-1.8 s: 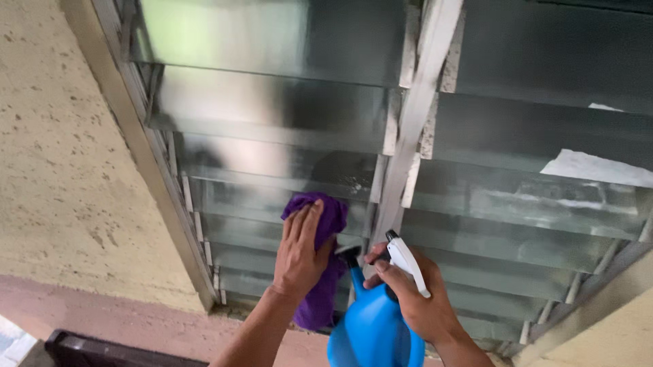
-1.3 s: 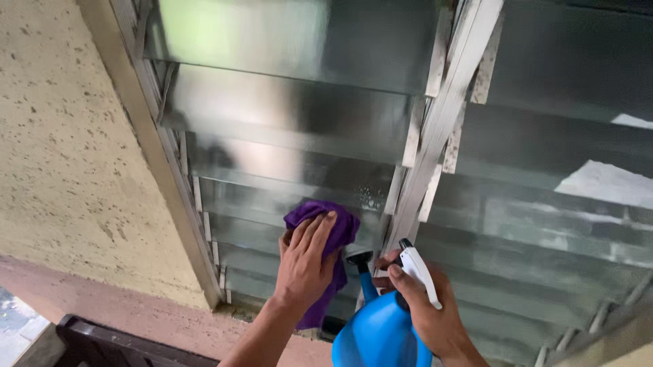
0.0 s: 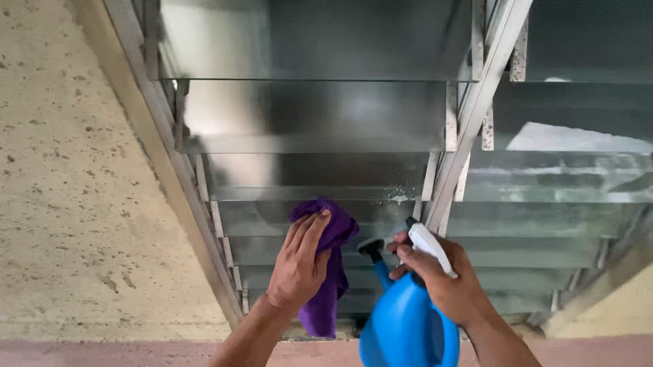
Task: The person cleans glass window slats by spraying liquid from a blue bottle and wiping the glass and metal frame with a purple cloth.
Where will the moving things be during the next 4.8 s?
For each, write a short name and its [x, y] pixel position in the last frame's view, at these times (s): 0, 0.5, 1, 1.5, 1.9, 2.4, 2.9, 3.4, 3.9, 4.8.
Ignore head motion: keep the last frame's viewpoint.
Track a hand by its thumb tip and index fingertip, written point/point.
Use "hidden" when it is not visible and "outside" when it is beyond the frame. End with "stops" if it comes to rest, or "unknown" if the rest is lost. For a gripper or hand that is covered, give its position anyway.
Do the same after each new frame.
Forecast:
blue spray bottle: [410, 311] [423, 310] [462, 317] [495, 312] [454, 315] [421, 324] [411, 315] [433, 328] [460, 331] [452, 328]
purple cloth: [326, 260] [336, 244] [382, 228] [390, 209] [348, 223] [293, 229] [298, 231] [334, 254] [382, 246] [395, 234]
left hand: [325, 249]/[325, 212] [345, 221]/[345, 184] [408, 213]/[421, 167] [427, 209]/[449, 158] [373, 209]/[366, 159] [308, 197]/[276, 161] [316, 216]/[299, 176] [352, 247]/[345, 208] [407, 243]/[429, 209] [420, 198]/[430, 166]
right hand: [408, 246]/[396, 240] [411, 233]/[405, 230] [449, 239]/[443, 235] [482, 226]/[467, 218] [432, 233]/[422, 230] [406, 260]/[393, 255] [403, 248]/[391, 238] [428, 267]/[418, 260] [459, 272]/[450, 264] [458, 274]/[448, 263]

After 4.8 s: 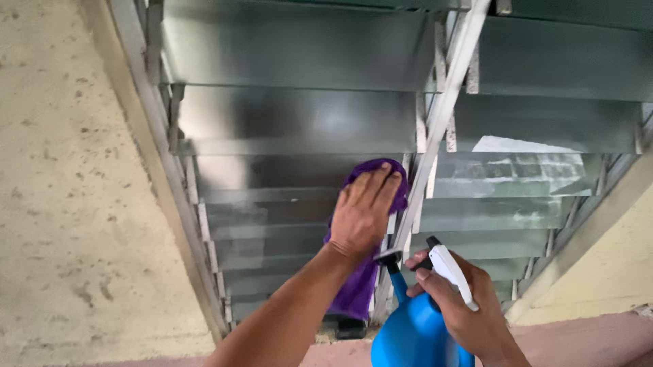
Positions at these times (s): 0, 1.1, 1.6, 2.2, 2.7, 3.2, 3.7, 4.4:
blue spray bottle: [420, 326] [372, 332] [351, 334] [349, 328] [345, 319] [370, 333] [398, 324] [418, 335]
purple cloth: [365, 236] [243, 233] [238, 261] [258, 263] [237, 271] [299, 233] [263, 239] [347, 225]
left hand: [388, 201]/[397, 170] [251, 201]/[216, 163] [252, 237]/[217, 207] [272, 253]/[257, 216] [238, 245]/[212, 216] [332, 233]/[320, 182] [272, 206]/[233, 166] [382, 210]/[390, 163]
right hand: [425, 273]/[416, 263] [370, 274]/[362, 266] [343, 281]/[336, 274] [332, 262]/[330, 262] [320, 250]/[320, 249] [367, 273]/[361, 264] [397, 263]/[385, 251] [419, 281]/[408, 271]

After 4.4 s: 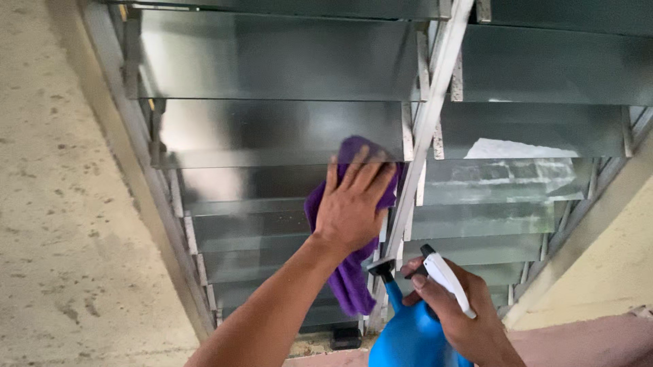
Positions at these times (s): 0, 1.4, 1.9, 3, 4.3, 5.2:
blue spray bottle: [420, 331] [384, 341] [341, 331] [334, 334] [344, 331] [326, 270]
purple cloth: [350, 224] [276, 272] [258, 299] [278, 333] [353, 279] [419, 254]
left hand: [384, 209]/[391, 163] [278, 256]/[269, 216] [251, 253]/[261, 220] [333, 332]/[326, 253] [354, 362]/[352, 307] [357, 278]/[337, 204]
right hand: [421, 278]/[410, 269] [390, 293]/[381, 281] [345, 265]/[337, 256] [307, 248]/[322, 246] [358, 297]/[346, 296] [462, 175]/[458, 172]

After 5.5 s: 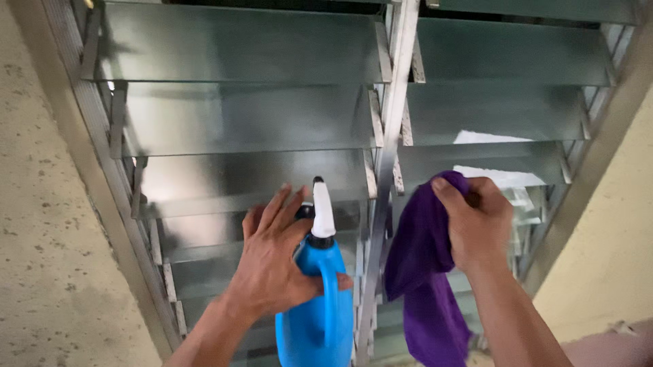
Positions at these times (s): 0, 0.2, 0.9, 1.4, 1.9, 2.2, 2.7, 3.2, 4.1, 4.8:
blue spray bottle: [316, 296] [317, 288] [316, 284] [318, 281] [317, 282] [318, 283] [318, 284] [319, 285] [322, 285] [324, 288]
purple cloth: [425, 267] [413, 253] [402, 243] [398, 251] [398, 253] [397, 254] [395, 254] [401, 253] stops
left hand: [348, 289]/[323, 235] [351, 276]/[332, 206] [349, 284]/[316, 198] [347, 284]/[318, 201] [345, 284]/[315, 203] [347, 286]/[319, 201] [349, 288]/[318, 204] [349, 286]/[318, 209] [353, 281]/[320, 201] [357, 276]/[328, 210]
right hand: [441, 187]/[449, 190] [426, 181]/[425, 170] [376, 194]/[394, 170] [397, 182]/[402, 164] [395, 188]/[398, 164] [400, 175]/[396, 152] [400, 166]/[395, 149] [403, 174]/[397, 147] [412, 182]/[404, 158] [409, 167]/[398, 148]

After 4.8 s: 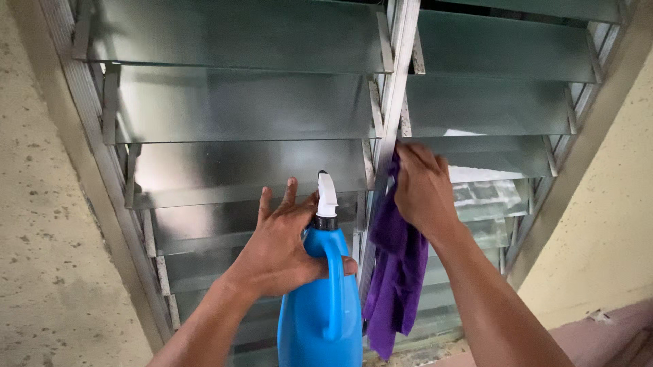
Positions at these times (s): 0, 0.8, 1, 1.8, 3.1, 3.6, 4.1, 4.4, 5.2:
blue spray bottle: [321, 287] [321, 285] [322, 286] [324, 290] [324, 290] [321, 290] [321, 292] [322, 290] [261, 314]
purple cloth: [397, 257] [399, 255] [392, 263] [369, 257] [372, 259] [369, 258] [371, 262] [370, 262] [361, 263]
left hand: [355, 276]/[325, 208] [355, 279]/[325, 208] [355, 279]/[329, 209] [357, 284]/[323, 208] [357, 281]/[324, 211] [355, 285]/[322, 221] [357, 287]/[324, 217] [357, 285]/[327, 217] [292, 304]/[267, 217]
right hand: [407, 166]/[396, 147] [405, 173]/[401, 152] [397, 195]/[393, 174] [365, 174]/[364, 147] [362, 168]/[363, 145] [364, 168]/[366, 144] [366, 180]/[366, 162] [365, 175]/[366, 156] [361, 172]/[361, 154]

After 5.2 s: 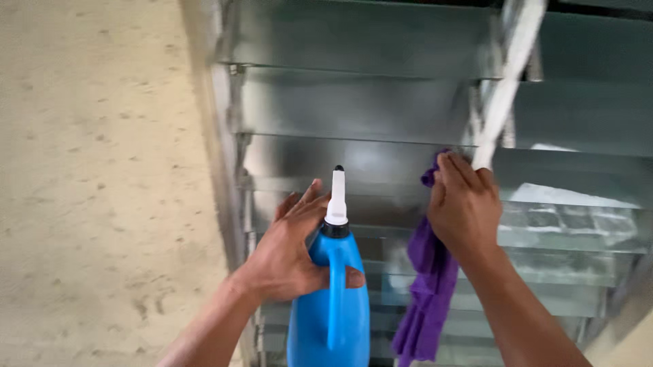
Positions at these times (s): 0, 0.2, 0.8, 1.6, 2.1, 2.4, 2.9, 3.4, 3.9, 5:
blue spray bottle: [331, 290] [288, 295] [229, 295] [220, 304] [211, 312] [197, 316] [212, 327] [196, 316] [193, 317] [186, 327]
purple cloth: [428, 265] [411, 263] [285, 235] [286, 265] [285, 274] [288, 271] [286, 270] [283, 302] [271, 299] [277, 300]
left hand: [360, 287]/[344, 205] [317, 292]/[303, 203] [253, 301]/[256, 205] [243, 306]/[253, 207] [234, 321]/[250, 226] [220, 321]/[234, 225] [224, 350]/[251, 245] [210, 335]/[242, 244] [207, 331]/[235, 255] [204, 334]/[233, 228]
right hand: [441, 175]/[443, 156] [397, 177]/[399, 156] [287, 182]/[287, 159] [289, 181]/[287, 167] [285, 199]/[285, 180] [290, 191]/[290, 177] [282, 187]/[281, 169] [294, 241]/[292, 225] [277, 239]/[272, 218] [285, 233]/[278, 200]

